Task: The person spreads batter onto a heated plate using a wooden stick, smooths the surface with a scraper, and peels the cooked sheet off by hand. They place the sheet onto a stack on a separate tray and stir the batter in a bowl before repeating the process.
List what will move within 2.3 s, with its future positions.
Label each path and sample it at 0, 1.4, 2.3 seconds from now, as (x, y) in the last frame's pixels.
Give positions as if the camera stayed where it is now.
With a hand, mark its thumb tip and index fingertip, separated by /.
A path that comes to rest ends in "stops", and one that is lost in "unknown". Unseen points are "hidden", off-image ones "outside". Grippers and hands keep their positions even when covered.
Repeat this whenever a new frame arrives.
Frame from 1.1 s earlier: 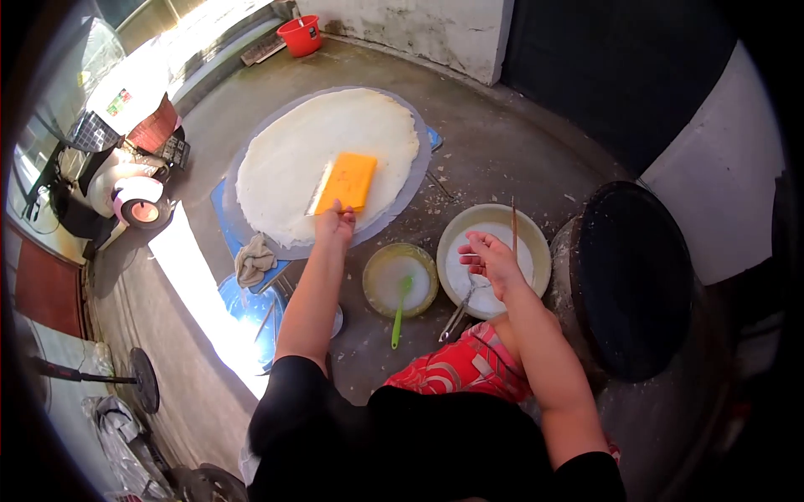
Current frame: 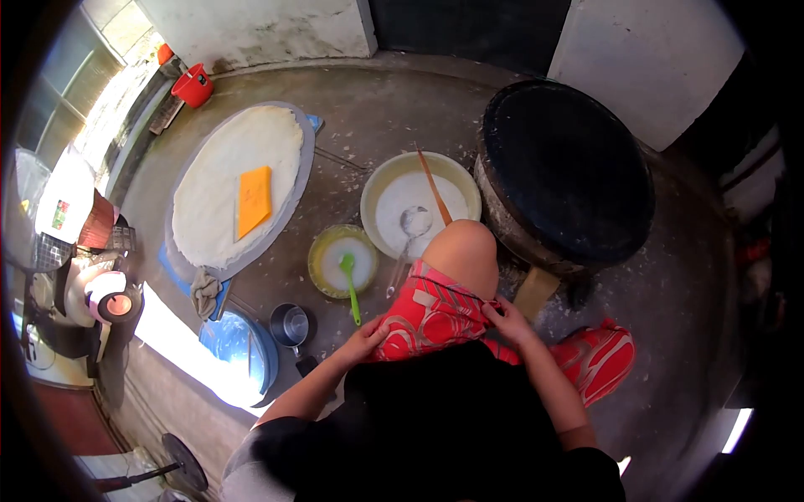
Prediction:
large beige batter basin: (420, 207) (419, 206) (421, 156)
left hand: (392, 328)/(392, 318) (396, 253)/(403, 253) (393, 186)/(398, 185)
right hand: (483, 304)/(481, 298) (502, 328)/(497, 328) (500, 315)/(496, 317)

